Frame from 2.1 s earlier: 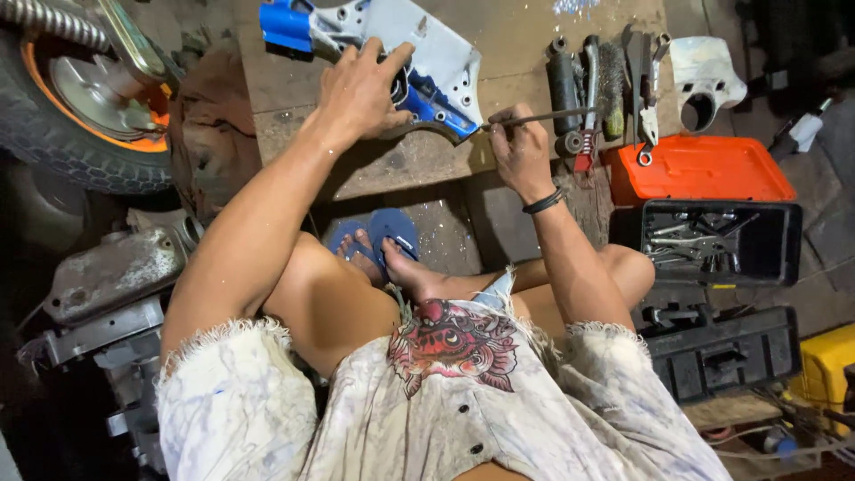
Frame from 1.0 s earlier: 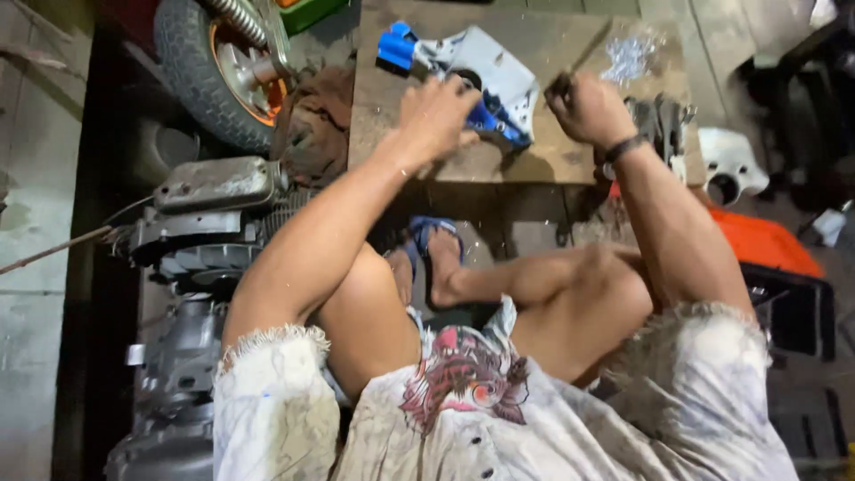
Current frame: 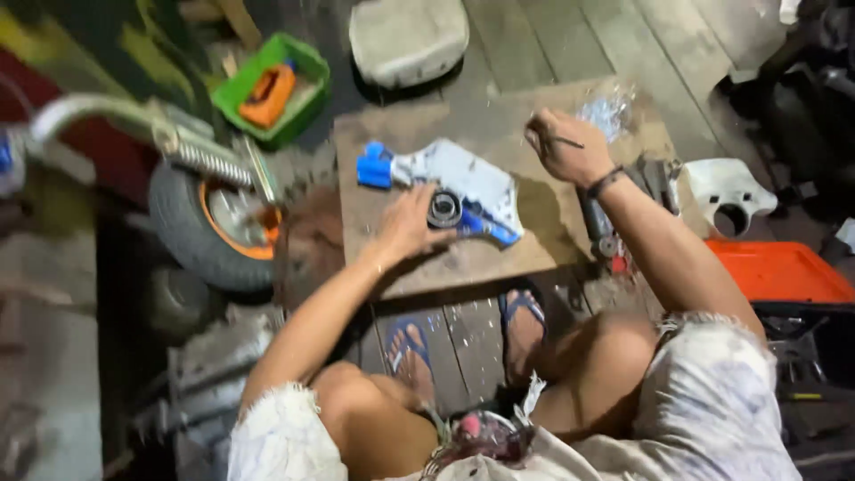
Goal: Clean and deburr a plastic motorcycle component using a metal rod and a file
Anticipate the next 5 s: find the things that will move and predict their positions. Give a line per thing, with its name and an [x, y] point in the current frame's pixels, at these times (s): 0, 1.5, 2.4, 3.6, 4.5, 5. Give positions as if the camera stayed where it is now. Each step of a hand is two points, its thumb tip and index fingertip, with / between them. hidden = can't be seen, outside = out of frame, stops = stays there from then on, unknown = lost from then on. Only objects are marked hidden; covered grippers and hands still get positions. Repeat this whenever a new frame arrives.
blue and white motorcycle handlebar housing: [452, 191] [431, 201] [433, 200] [438, 189] stops
long thin metal file: [558, 139] [495, 165] [513, 199] [517, 199] [536, 159] [527, 190]
left hand: [454, 239]/[433, 183] outside [433, 235]/[415, 193] [454, 168]/[430, 139] [460, 186]/[424, 142] [461, 187]/[424, 142]
right hand: [528, 136]/[533, 129] [471, 170]/[474, 162] [484, 186]/[483, 175] [494, 185]/[487, 182] [496, 184]/[493, 185] [486, 196]/[483, 196]

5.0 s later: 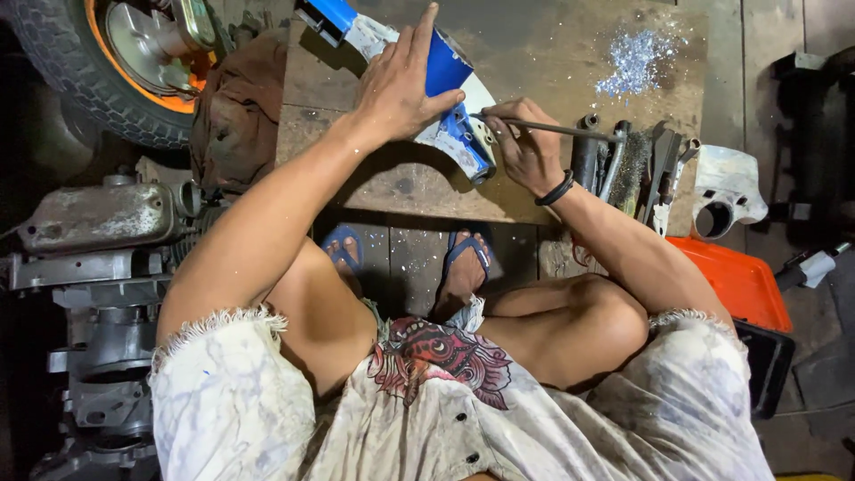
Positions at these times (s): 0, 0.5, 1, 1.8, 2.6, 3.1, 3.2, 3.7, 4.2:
long thin metal file: [545, 127] [536, 124] [540, 117] [550, 124] [550, 116] [558, 108] [549, 103] [533, 114] [533, 94]

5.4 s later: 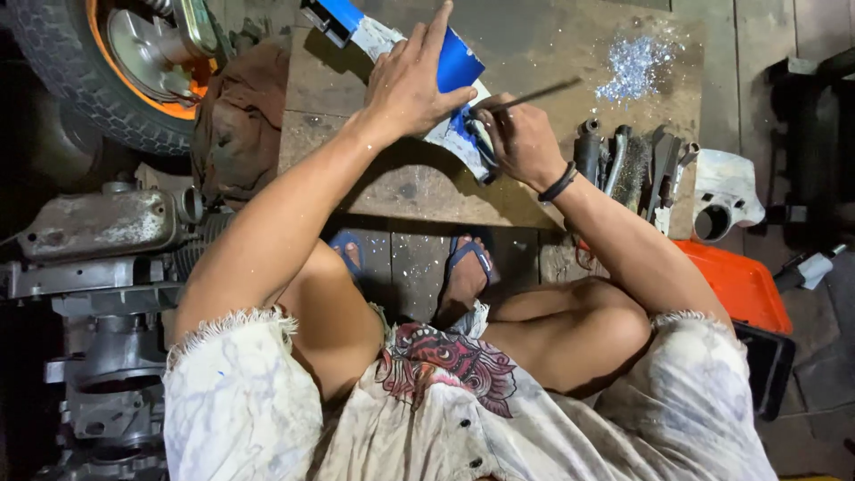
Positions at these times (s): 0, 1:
long thin metal file: [526, 98] [557, 71]

